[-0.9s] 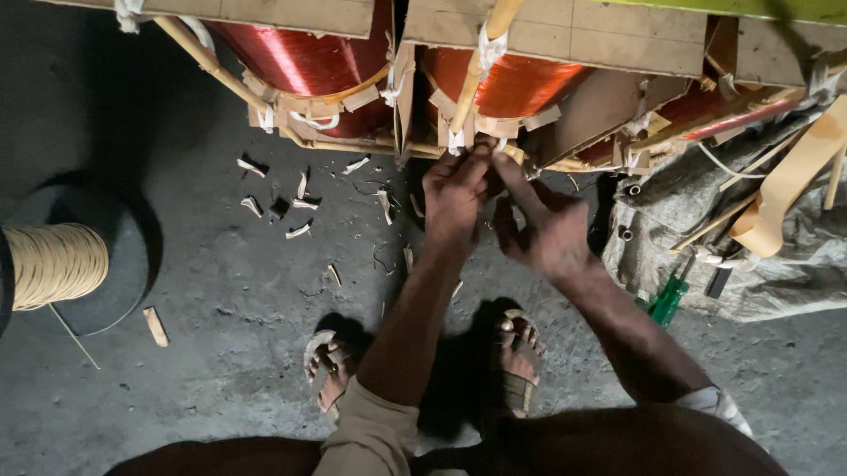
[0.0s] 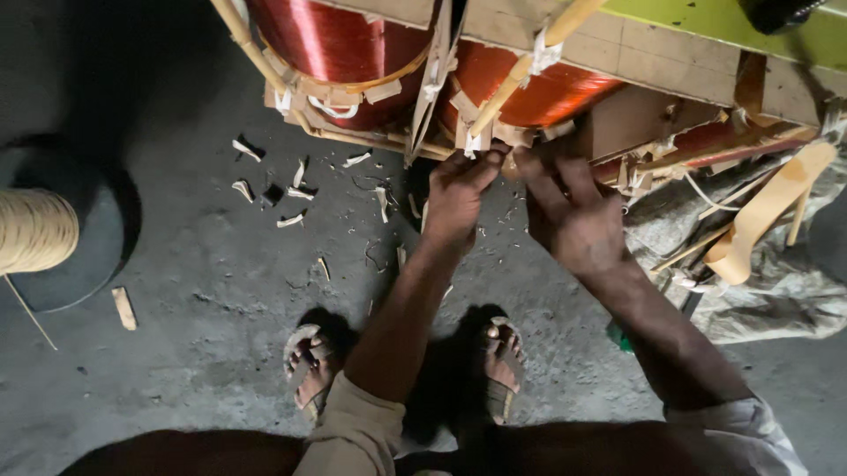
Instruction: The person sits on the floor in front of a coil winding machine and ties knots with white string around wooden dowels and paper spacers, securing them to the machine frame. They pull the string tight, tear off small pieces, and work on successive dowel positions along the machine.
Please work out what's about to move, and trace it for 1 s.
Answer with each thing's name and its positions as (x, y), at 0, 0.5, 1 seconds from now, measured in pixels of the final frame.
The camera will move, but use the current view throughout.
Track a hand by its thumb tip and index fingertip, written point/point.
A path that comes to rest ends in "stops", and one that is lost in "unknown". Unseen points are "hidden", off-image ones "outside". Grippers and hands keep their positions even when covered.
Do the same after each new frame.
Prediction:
left hand: (497, 160)/(503, 150) (498, 158)/(509, 146) (524, 159)/(521, 146)
right hand: (541, 193)/(523, 162) (548, 174)/(516, 148) (524, 149)/(536, 136)

